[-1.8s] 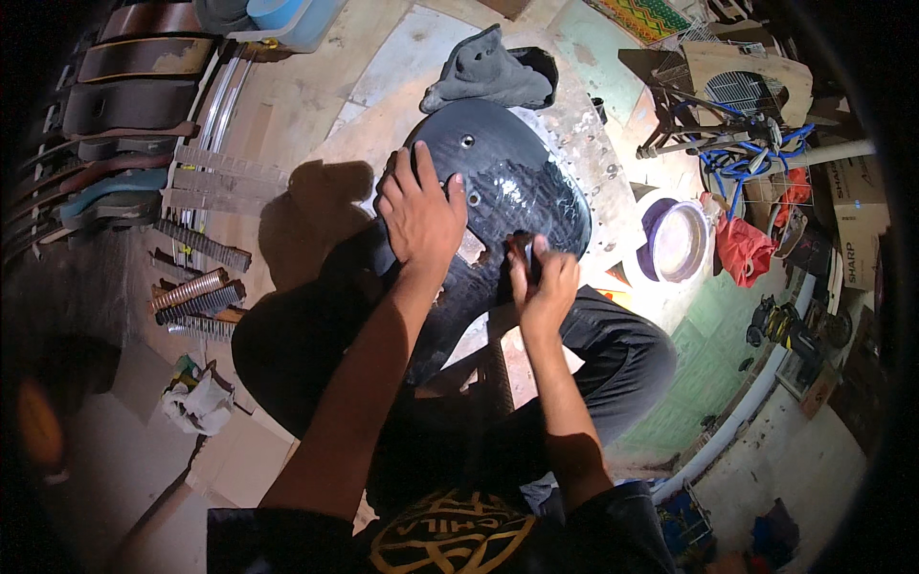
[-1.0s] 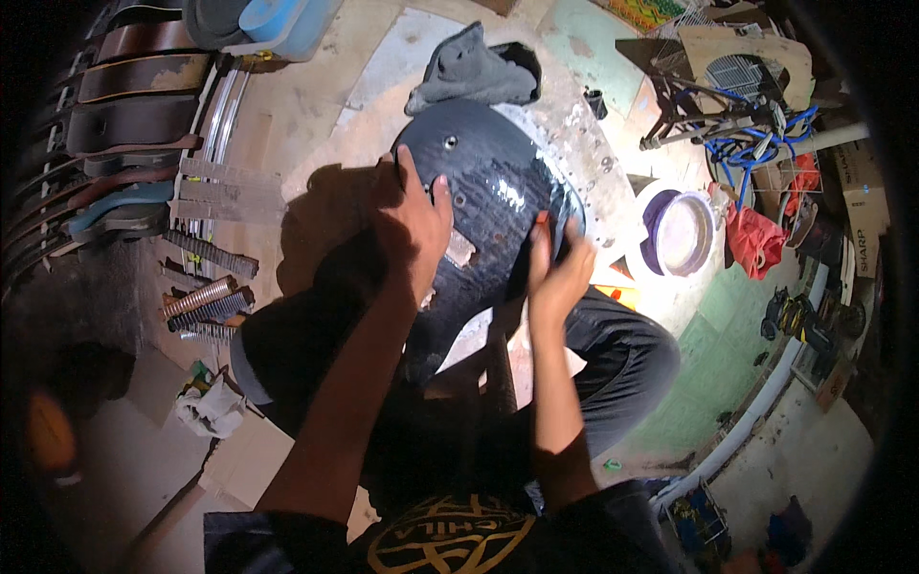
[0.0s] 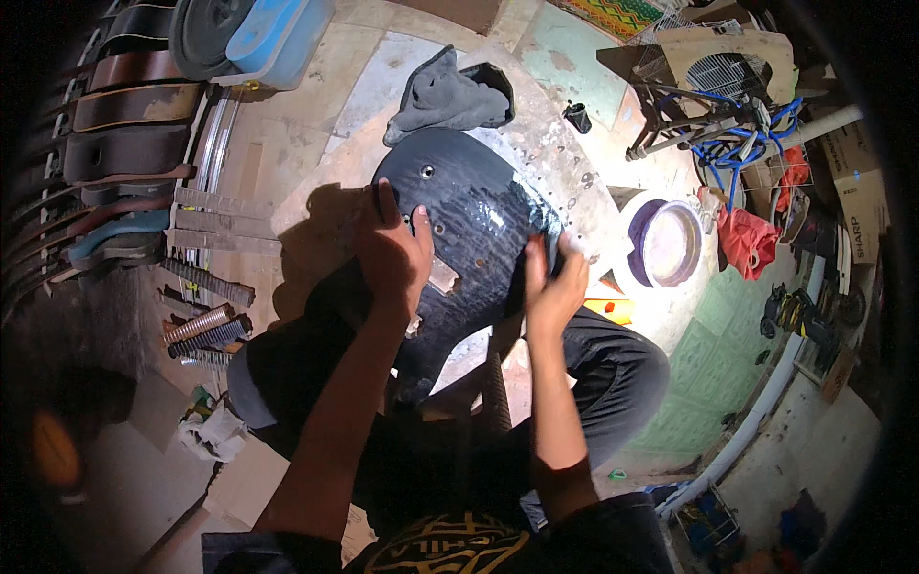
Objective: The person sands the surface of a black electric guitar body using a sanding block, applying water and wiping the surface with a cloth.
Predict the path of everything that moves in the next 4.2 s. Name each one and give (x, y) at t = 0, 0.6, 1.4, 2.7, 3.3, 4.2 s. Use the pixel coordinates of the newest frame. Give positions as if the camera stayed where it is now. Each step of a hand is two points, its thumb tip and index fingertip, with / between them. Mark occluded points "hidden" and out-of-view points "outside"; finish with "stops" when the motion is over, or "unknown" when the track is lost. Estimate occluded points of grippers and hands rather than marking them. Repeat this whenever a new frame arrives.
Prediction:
orange and black sanding block: (553, 254) (553, 227) (543, 240) (677, 286) (670, 282) (658, 276)
grey and yellow cloth: (448, 95) (448, 95) (448, 95) (433, 84) (465, 181) (439, 318)
left hand: (419, 206)/(383, 178) (423, 212)/(387, 184) (428, 211)/(388, 181) (398, 81)/(376, 73) (482, 203)/(455, 154) (437, 338)/(445, 298)
right hand: (537, 241)/(566, 235) (534, 225)/(558, 208) (526, 233)/(544, 210) (695, 273)/(684, 254) (687, 272)/(682, 250) (673, 269)/(670, 247)

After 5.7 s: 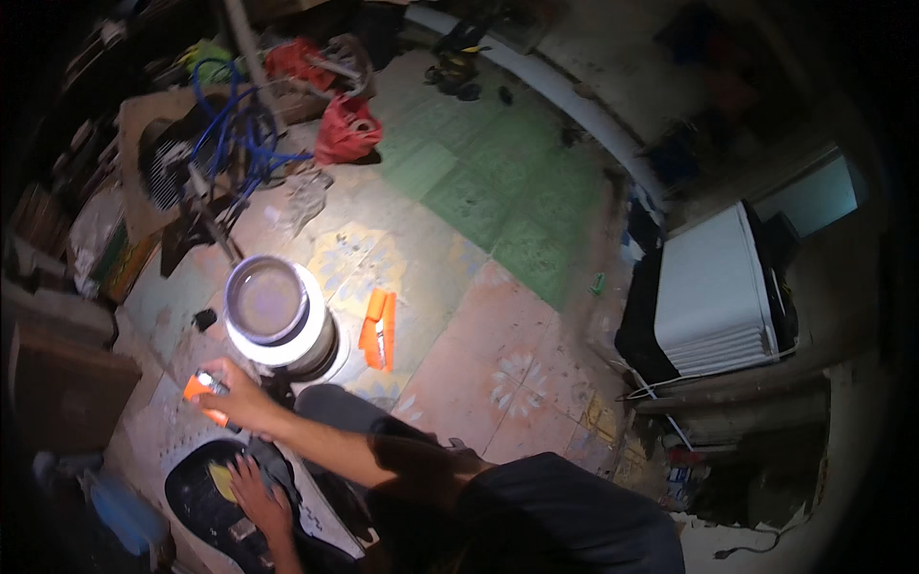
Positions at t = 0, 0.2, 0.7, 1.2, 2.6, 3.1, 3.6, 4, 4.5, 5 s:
orange and black sanding block: (210, 396) (229, 383) (241, 377) (239, 374) (234, 385) (232, 387) (237, 389) (240, 383) (234, 383) (340, 364)
grey and yellow cloth: (256, 471) (175, 455) (177, 472) (176, 483) (227, 558) stops
left hand: (270, 487)/(244, 462) (184, 457)/(165, 451) (203, 472)/(180, 462) (203, 470)/(180, 463) (284, 448)/(235, 436) (249, 437)/(209, 442) (176, 467)/(160, 491) (245, 444)/(209, 435) (331, 459)/(302, 443) (309, 509)/(305, 522)
right hand: (194, 403)/(199, 367) (210, 385)/(221, 355) (218, 378)/(227, 349) (215, 372)/(225, 342) (212, 384)/(219, 355) (210, 390)/(216, 358) (217, 390)/(222, 359) (219, 384)/(227, 352) (216, 382)/(218, 353) (347, 335)/(316, 348)

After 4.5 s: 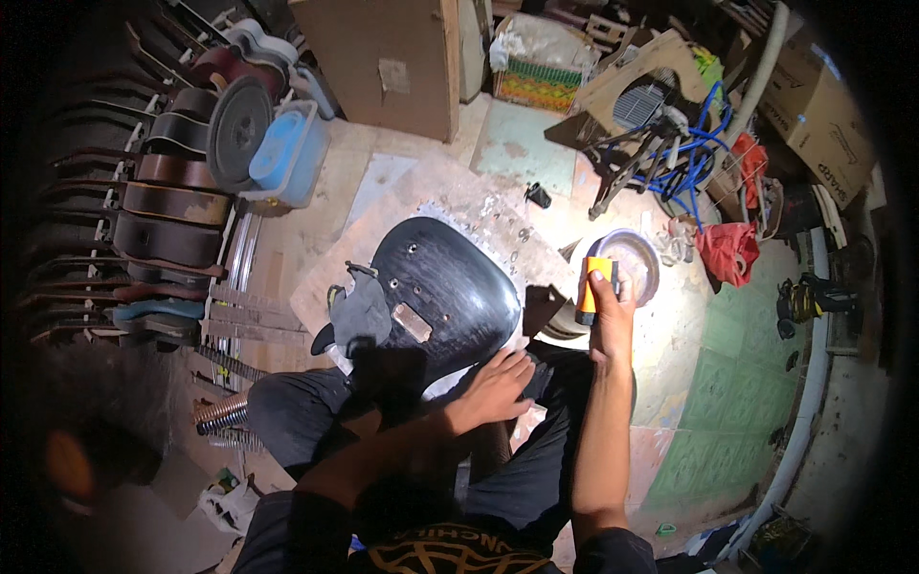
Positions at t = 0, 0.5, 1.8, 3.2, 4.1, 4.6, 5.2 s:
orange and black sanding block: (596, 288) (655, 384) (652, 397) (663, 394) (630, 367) (625, 365) (631, 374)
left hand: (529, 392)/(532, 360) (468, 387)/(447, 386) (463, 264)/(413, 228) (534, 367)/(531, 313) (426, 240)/(391, 217) (441, 232)/(417, 204) (458, 242)/(444, 208)
right hand: (600, 274)/(608, 260) (681, 382)/(665, 361) (679, 400)/(662, 359) (691, 398)/(671, 351) (659, 368)/(632, 331) stops

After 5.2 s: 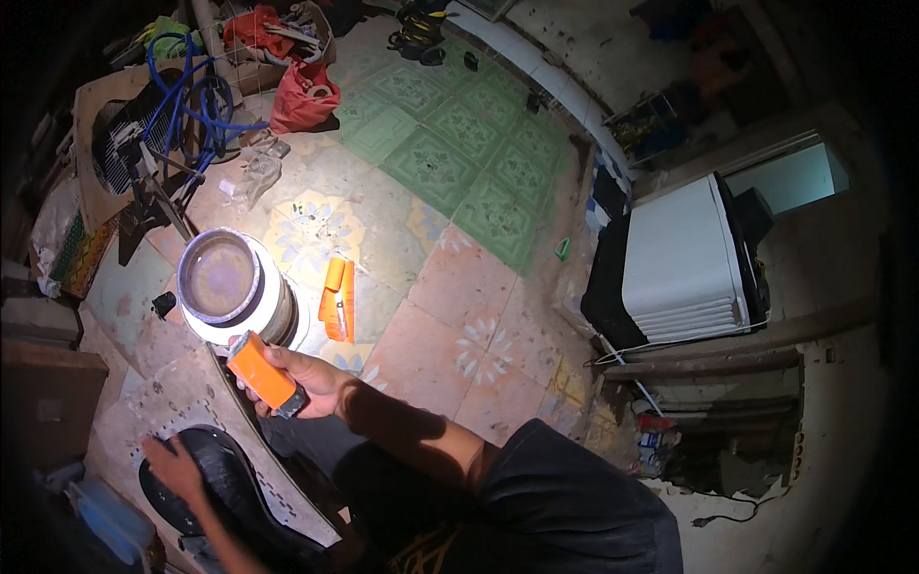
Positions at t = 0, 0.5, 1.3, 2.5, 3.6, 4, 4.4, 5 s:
orange and black sanding block: (267, 375) (264, 373) (268, 373) (268, 380) (278, 421) (282, 411) (276, 409) (273, 407)
left hand: (171, 439)/(144, 439) (249, 437)/(211, 421) (221, 441)/(185, 431) (227, 444)/(187, 442) (166, 447)/(144, 465) (171, 447)/(145, 459) (223, 435)/(185, 431) (217, 434)/(179, 432)
right hand: (269, 346)/(229, 360) (271, 344)/(235, 363) (271, 343)/(234, 365) (271, 352)/(233, 361) (291, 419)/(238, 425) (282, 394)/(233, 407) stops

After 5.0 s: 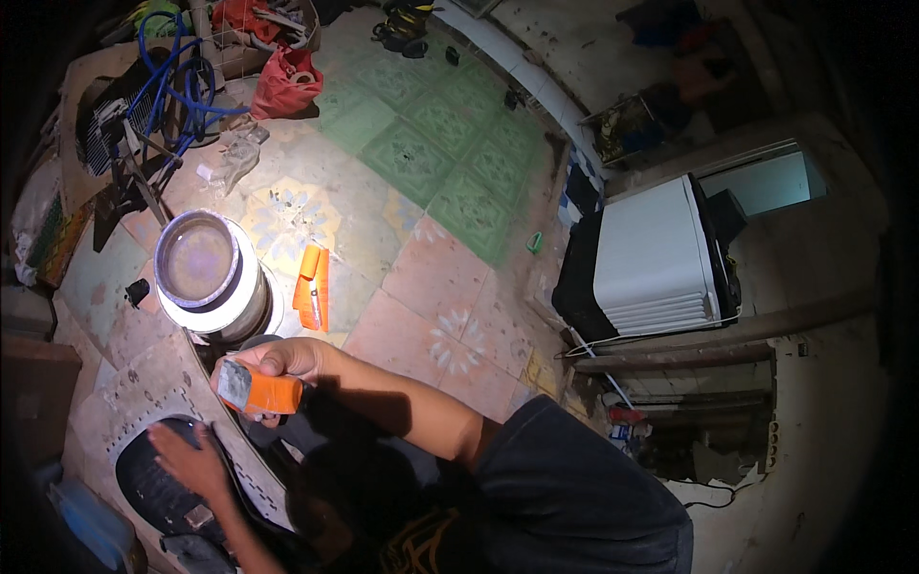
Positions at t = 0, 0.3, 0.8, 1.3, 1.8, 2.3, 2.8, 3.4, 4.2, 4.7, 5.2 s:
orange and black sanding block: (258, 389) (258, 394) (255, 391) (260, 391) (268, 392) (277, 373) (283, 355) (285, 352) (284, 352) (276, 465) (278, 479)
left hand: (192, 425)/(154, 423) (144, 437)/(119, 453) (126, 432)/(107, 450) (146, 427)/(118, 436) (191, 421)/(155, 418) (227, 424)/(183, 419) (209, 402)/(163, 411) (203, 413)/(159, 415) (264, 427)/(222, 417) (279, 495)/(243, 480) (274, 492)/(247, 482)
right hand: (268, 367)/(215, 384) (265, 373)/(210, 388) (261, 369)/(209, 386) (265, 369)/(211, 386) (274, 369)/(218, 385) (294, 347)/(238, 374) (309, 327)/(248, 357) (302, 328)/(242, 349) (287, 328)/(238, 343) (256, 453)/(247, 461) (261, 468)/(250, 466)

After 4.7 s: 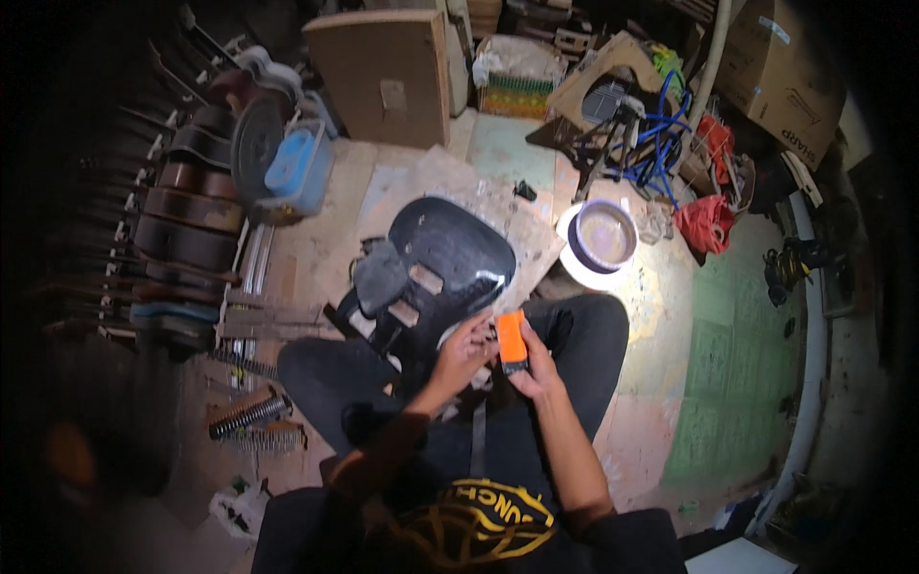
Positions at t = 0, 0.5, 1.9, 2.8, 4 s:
orange and black sanding block: (511, 342) (503, 345) (609, 254) (603, 258) (627, 248)
left hand: (495, 347)/(491, 315) (494, 343)/(493, 318) (504, 285)/(481, 241) (548, 317)/(543, 266) (439, 220)/(403, 196)
right hand: (521, 322)/(503, 317) (512, 328)/(496, 320) (616, 242)/(611, 239) (600, 247)/(604, 239) (618, 240)/(630, 230)

